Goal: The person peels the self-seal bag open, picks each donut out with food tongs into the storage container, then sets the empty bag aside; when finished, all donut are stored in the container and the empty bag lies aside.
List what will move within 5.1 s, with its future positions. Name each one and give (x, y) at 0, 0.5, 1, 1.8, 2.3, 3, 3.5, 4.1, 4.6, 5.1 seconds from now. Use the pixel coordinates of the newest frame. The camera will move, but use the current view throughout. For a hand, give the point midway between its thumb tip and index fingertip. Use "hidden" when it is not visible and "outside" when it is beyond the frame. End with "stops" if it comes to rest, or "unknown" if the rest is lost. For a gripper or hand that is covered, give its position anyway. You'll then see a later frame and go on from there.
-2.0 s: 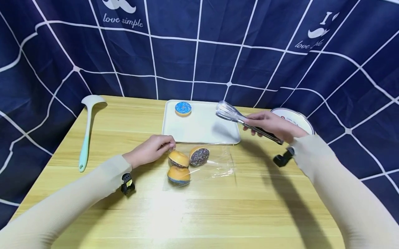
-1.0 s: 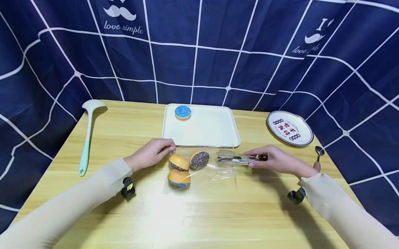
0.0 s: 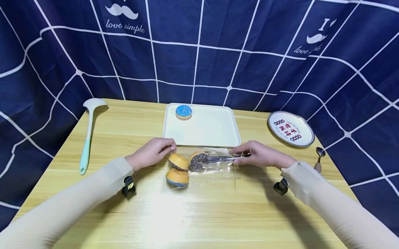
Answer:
metal food tongs: (223, 158) (227, 159) (256, 163) (259, 132) (240, 125) (235, 127) (239, 127) (256, 134) (266, 159) (246, 163)
chocolate sprinkled donut: (198, 162) (202, 161) (223, 160) (230, 117) (217, 114) (211, 114) stops
right hand: (237, 159) (242, 161) (266, 164) (264, 134) (247, 128) (239, 126) (245, 128) (262, 137) (274, 161) (255, 164)

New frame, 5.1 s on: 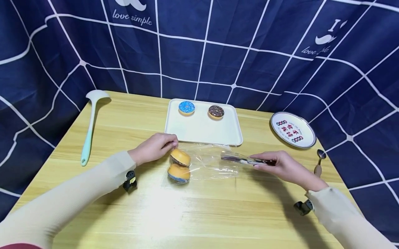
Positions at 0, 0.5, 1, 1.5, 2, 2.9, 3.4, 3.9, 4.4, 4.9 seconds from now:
metal food tongs: (249, 161) (224, 160) (213, 159) (212, 159) (220, 159) (271, 165) (280, 156) (241, 140) (218, 133) (214, 134)
chocolate sprinkled donut: (180, 158) (180, 158) (180, 158) (181, 157) (186, 158) (235, 153) (244, 137) (211, 127) (189, 123) (185, 125)
right hand: (259, 163) (233, 162) (221, 161) (221, 161) (228, 161) (278, 166) (284, 156) (248, 141) (224, 134) (219, 136)

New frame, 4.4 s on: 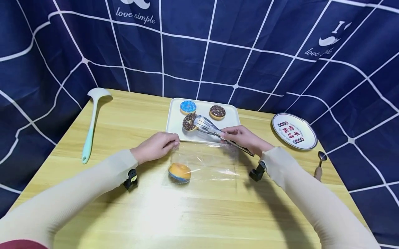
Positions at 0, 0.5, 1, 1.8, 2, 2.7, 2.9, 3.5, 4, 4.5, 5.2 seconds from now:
metal food tongs: (219, 133) (216, 134) (219, 133) (227, 128) (232, 123) (266, 150) (268, 160) (237, 172) (217, 172) (209, 174) (214, 172)
clear self-seal plastic bag: (203, 165) (203, 164) (203, 165) (203, 165) (203, 165) (203, 165) (203, 165) (203, 166) (201, 169) stops
right hand: (226, 135) (221, 136) (224, 135) (233, 129) (241, 127) (273, 153) (275, 162) (248, 173) (230, 174) (221, 176) (226, 174)

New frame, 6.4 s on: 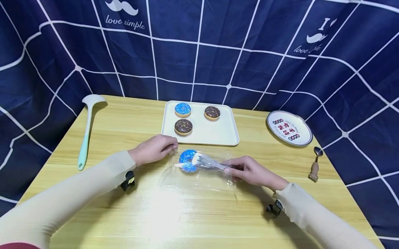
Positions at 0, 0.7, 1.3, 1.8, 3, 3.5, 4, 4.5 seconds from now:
metal food tongs: (221, 167) (249, 171) (269, 158) (248, 145) (240, 142) (243, 140) (257, 136) (264, 141)
blue frosted donut: (190, 160) (216, 162) (238, 138) (221, 129) (215, 131) stops
clear self-seal plastic bag: (199, 170) (197, 169) (195, 169) (197, 170) (196, 170) (196, 169) (195, 171) (192, 174)
left hand: (180, 149) (178, 149) (177, 147) (179, 148) (178, 148) (179, 148) (177, 147) (191, 153)
right hand: (229, 170) (257, 174) (275, 160) (253, 148) (247, 146) (250, 144) (265, 140) (272, 145)

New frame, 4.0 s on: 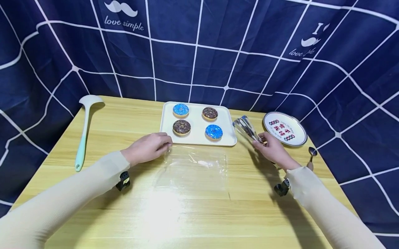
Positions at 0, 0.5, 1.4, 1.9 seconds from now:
metal food tongs: (254, 136) (261, 141) stops
left hand: (176, 148) (190, 154) (189, 171) (189, 171)
right hand: (261, 140) (269, 145) stops

